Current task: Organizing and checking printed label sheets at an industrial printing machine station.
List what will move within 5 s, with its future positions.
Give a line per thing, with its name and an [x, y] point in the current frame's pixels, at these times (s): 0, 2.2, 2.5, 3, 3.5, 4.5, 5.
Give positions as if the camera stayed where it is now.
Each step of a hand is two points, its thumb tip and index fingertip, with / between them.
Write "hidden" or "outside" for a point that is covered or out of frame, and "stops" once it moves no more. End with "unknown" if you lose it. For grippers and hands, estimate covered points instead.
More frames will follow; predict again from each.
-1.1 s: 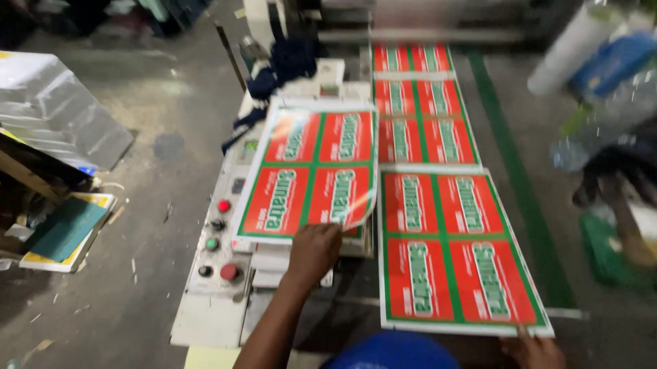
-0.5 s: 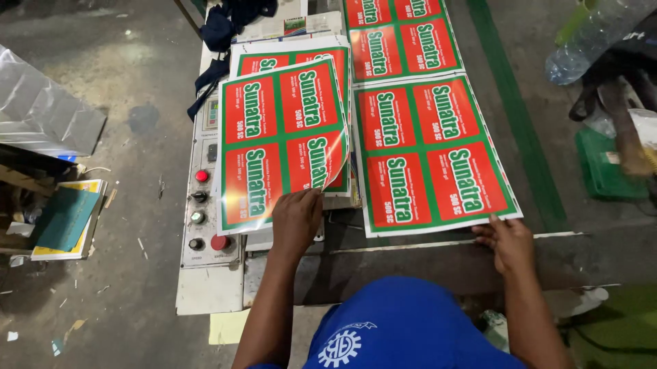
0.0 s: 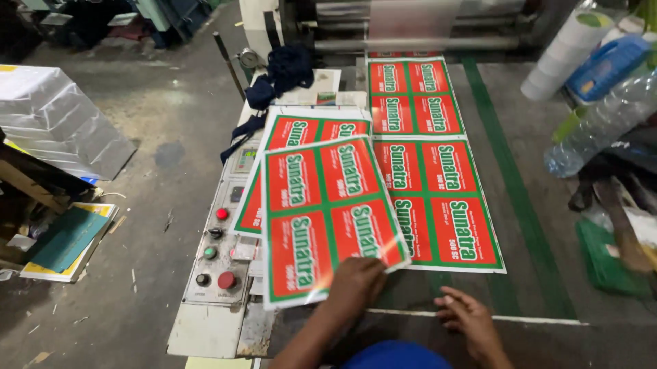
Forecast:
red and green label sheet: [328, 212] [439, 255] [432, 240] [434, 210] [422, 134] stops
red and green label sheet: [293, 144] [308, 191] [313, 194] [321, 194] [350, 216] [432, 240] [451, 255]
red and green label sheet: hidden [319, 137] [319, 137] [319, 137] [319, 137] [319, 137] [310, 175]
left hand: [384, 277]/[383, 269] [338, 241]/[334, 241] [335, 245]/[332, 244] [333, 248]/[331, 244] [393, 287]/[389, 283] [340, 253]/[333, 226] [329, 237]/[328, 237]
right hand: [452, 298]/[446, 288] [518, 345]/[517, 333] [515, 322]/[512, 316] [499, 281]/[493, 279] [433, 301]/[426, 291] [505, 318]/[508, 303] [525, 345]/[527, 335]

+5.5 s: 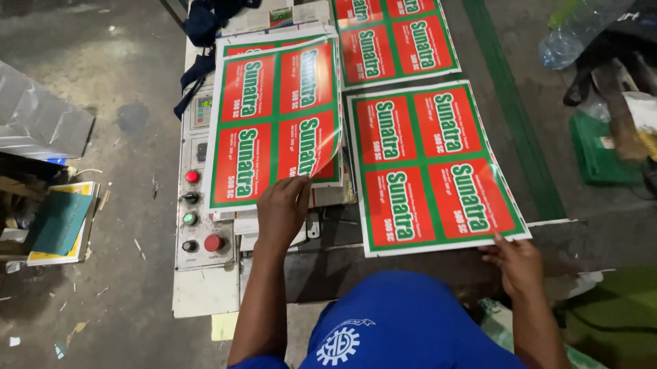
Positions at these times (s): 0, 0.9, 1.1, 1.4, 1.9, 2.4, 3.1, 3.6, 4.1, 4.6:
red and green label sheet: [427, 164] [412, 108] stops
red and green label sheet: [276, 122] [292, 153] [322, 180] [327, 180] [387, 169] [437, 175] [433, 165] [391, 44] stops
red and green label sheet: [251, 48] [251, 48] [251, 48] [251, 48] [251, 48] [251, 48] [291, 122] [284, 135] [328, 166] [355, 169]
left hand: [308, 184]/[307, 178] [354, 207]/[352, 199] [396, 221]/[392, 212] [405, 236]/[403, 214] [320, 189]/[316, 176] [311, 194]/[303, 177] [308, 182]/[306, 179] [308, 188]/[305, 184] [399, 224]/[395, 216] [378, 220]/[376, 207]
right hand: [497, 236]/[496, 229] [445, 221]/[439, 211] [417, 225]/[407, 216] [425, 222]/[418, 214] [478, 234]/[474, 224] [517, 251]/[515, 244] [504, 241]/[500, 235] [489, 217]/[486, 208] [418, 226]/[407, 219] [443, 227]/[437, 222]

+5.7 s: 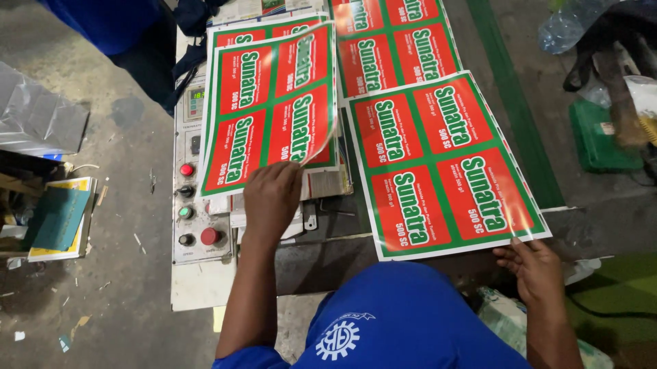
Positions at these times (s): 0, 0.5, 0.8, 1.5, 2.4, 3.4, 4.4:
red and green label sheet: [433, 162] [419, 152] [412, 138] [376, 41] stops
red and green label sheet: [272, 106] [243, 148] [235, 161] [292, 188] [414, 164] [409, 185] [339, 42]
red and green label sheet: [251, 37] [251, 37] [251, 37] [251, 37] [251, 37] [251, 37] [240, 136]
left hand: [301, 171]/[297, 167] [309, 184]/[306, 178] [310, 188]/[307, 181] [415, 234]/[406, 222] [303, 189]/[294, 166] [296, 183]/[284, 161] [320, 193]/[318, 181]
right hand: [514, 239]/[511, 232] [495, 224]/[491, 220] [486, 206]/[480, 202] [425, 213]/[418, 211] [511, 228]/[510, 220] [516, 239]/[514, 232] [484, 215]/[479, 206]

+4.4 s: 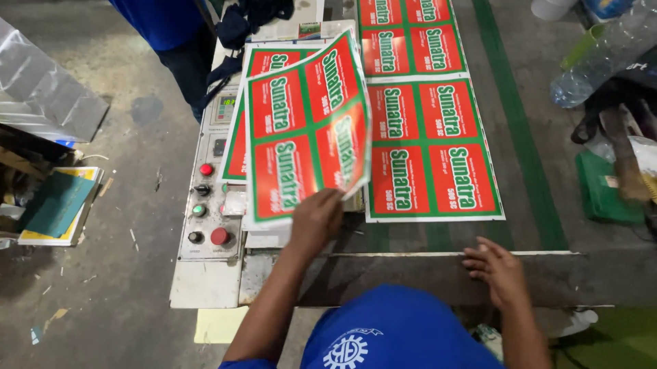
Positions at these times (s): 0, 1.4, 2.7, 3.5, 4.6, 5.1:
red and green label sheet: [309, 131] [450, 188] [440, 171] [414, 36] stops
red and green label sheet: [272, 64] [272, 64] [296, 140] [308, 153] [399, 157] [423, 173]
left hand: [338, 205]/[338, 193] [317, 198]/[309, 179] [319, 196]/[318, 191] [344, 211]/[342, 204] [338, 196]/[333, 181] [318, 195]/[316, 184]
right hand: [487, 248]/[482, 239] [517, 264]/[514, 257] [486, 247]/[484, 241] [440, 241]/[433, 233] [463, 230]/[459, 222] [498, 246]/[497, 238]

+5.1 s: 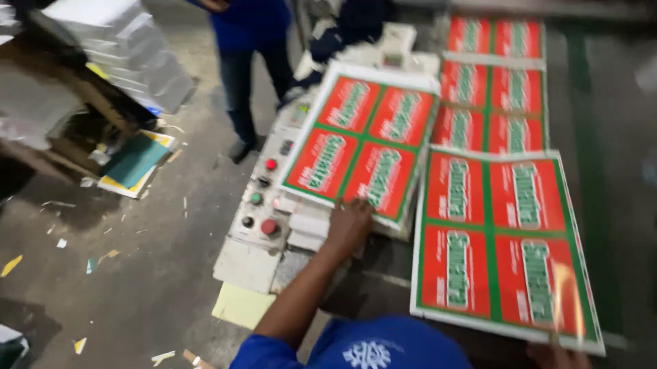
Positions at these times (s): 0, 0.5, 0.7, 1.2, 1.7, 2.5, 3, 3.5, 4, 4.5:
red and green label sheet: [495, 236] [558, 255] [581, 260] [491, 153] stops
red and green label sheet: [361, 139] [374, 147] [366, 161] [364, 175] [409, 201] hidden hidden hidden [524, 218] [618, 151]
red and green label sheet: hidden hidden [393, 103] [393, 103] [393, 103] [393, 103] [353, 150] [357, 144] [396, 152] [450, 178]
left hand: [371, 224]/[371, 213] [375, 220]/[375, 214] [377, 226]/[377, 221] [392, 239]/[393, 228] [453, 295]/[455, 278] [388, 226]/[391, 203] [391, 218]/[390, 213] [380, 206]/[381, 199] [382, 221]/[382, 213] [412, 250]/[413, 240]
right hand: [556, 329]/[556, 319] [549, 348]/[549, 338] [539, 322]/[537, 316] [529, 296]/[523, 289] [462, 276]/[454, 274] unknown

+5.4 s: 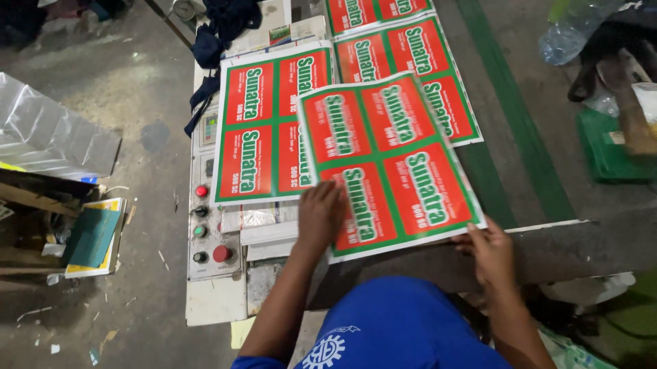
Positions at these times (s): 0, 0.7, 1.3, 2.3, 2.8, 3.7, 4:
red and green label sheet: [382, 161] [429, 170] [422, 170] [388, 114] stops
red and green label sheet: [272, 123] [276, 127] [282, 141] [300, 155] [338, 164] [425, 174] [430, 174]
red and green label sheet: hidden hidden [253, 80] [253, 80] [253, 80] [253, 132] [258, 127]
left hand: [344, 202]/[339, 189] [307, 197]/[308, 191] [316, 198]/[313, 193] [363, 216]/[360, 208] [390, 232]/[387, 216] [303, 197]/[303, 194] [303, 191]/[301, 184]
right hand: [470, 226]/[469, 213] [522, 245]/[522, 230] [514, 243]/[514, 230] [434, 227]/[431, 214] [425, 219]/[419, 214] [512, 240]/[508, 234] [515, 245]/[510, 239]

